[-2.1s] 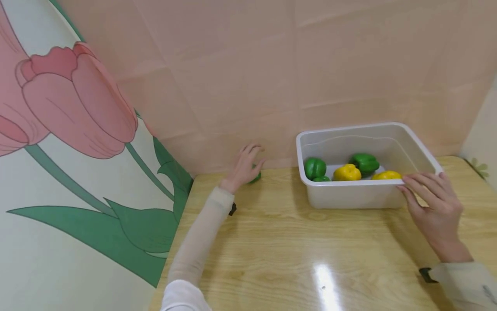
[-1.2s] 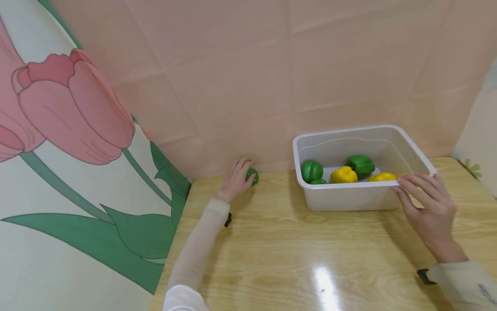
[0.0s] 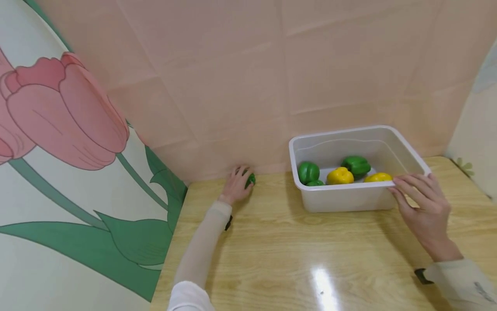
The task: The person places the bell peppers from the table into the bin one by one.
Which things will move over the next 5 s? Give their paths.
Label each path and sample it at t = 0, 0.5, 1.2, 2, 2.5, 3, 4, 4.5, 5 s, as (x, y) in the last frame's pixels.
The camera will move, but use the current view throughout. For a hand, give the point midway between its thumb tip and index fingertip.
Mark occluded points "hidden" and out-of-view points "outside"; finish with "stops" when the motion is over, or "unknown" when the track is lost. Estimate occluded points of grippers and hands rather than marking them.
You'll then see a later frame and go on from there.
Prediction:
green bell pepper: (246, 178) (246, 177) (247, 176) (248, 175) (252, 175) (253, 175) (255, 170) (255, 166) (256, 164)
left hand: (263, 177) (265, 181) (266, 183) (267, 179) (270, 178) (273, 179) (274, 172) (275, 168) (277, 165)

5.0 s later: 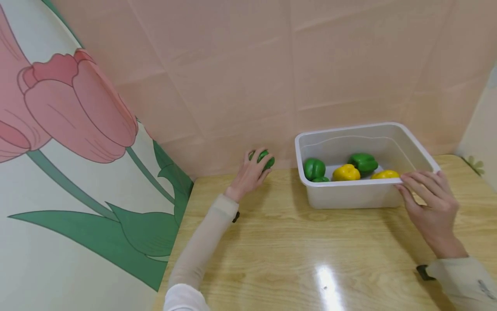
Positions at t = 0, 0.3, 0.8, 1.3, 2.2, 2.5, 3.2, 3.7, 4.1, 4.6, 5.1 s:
green bell pepper: (262, 160) (263, 158) (263, 153) (265, 149) (273, 141) (277, 139) (286, 135) (295, 132) (302, 131) (310, 131) (317, 129)
left hand: (283, 161) (284, 159) (284, 156) (285, 152) (295, 144) (298, 141) (307, 137) (317, 135) (324, 134) (333, 135) (339, 131)

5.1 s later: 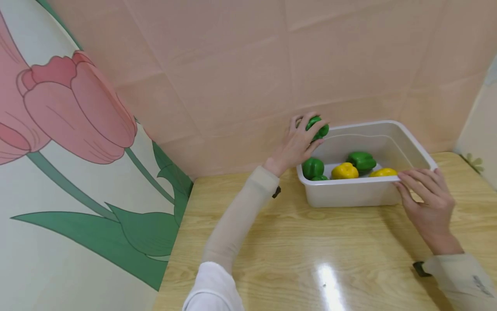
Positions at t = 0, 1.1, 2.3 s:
green bell pepper: (315, 128) (325, 124) (328, 159)
left hand: (337, 130) (347, 128) (353, 127)

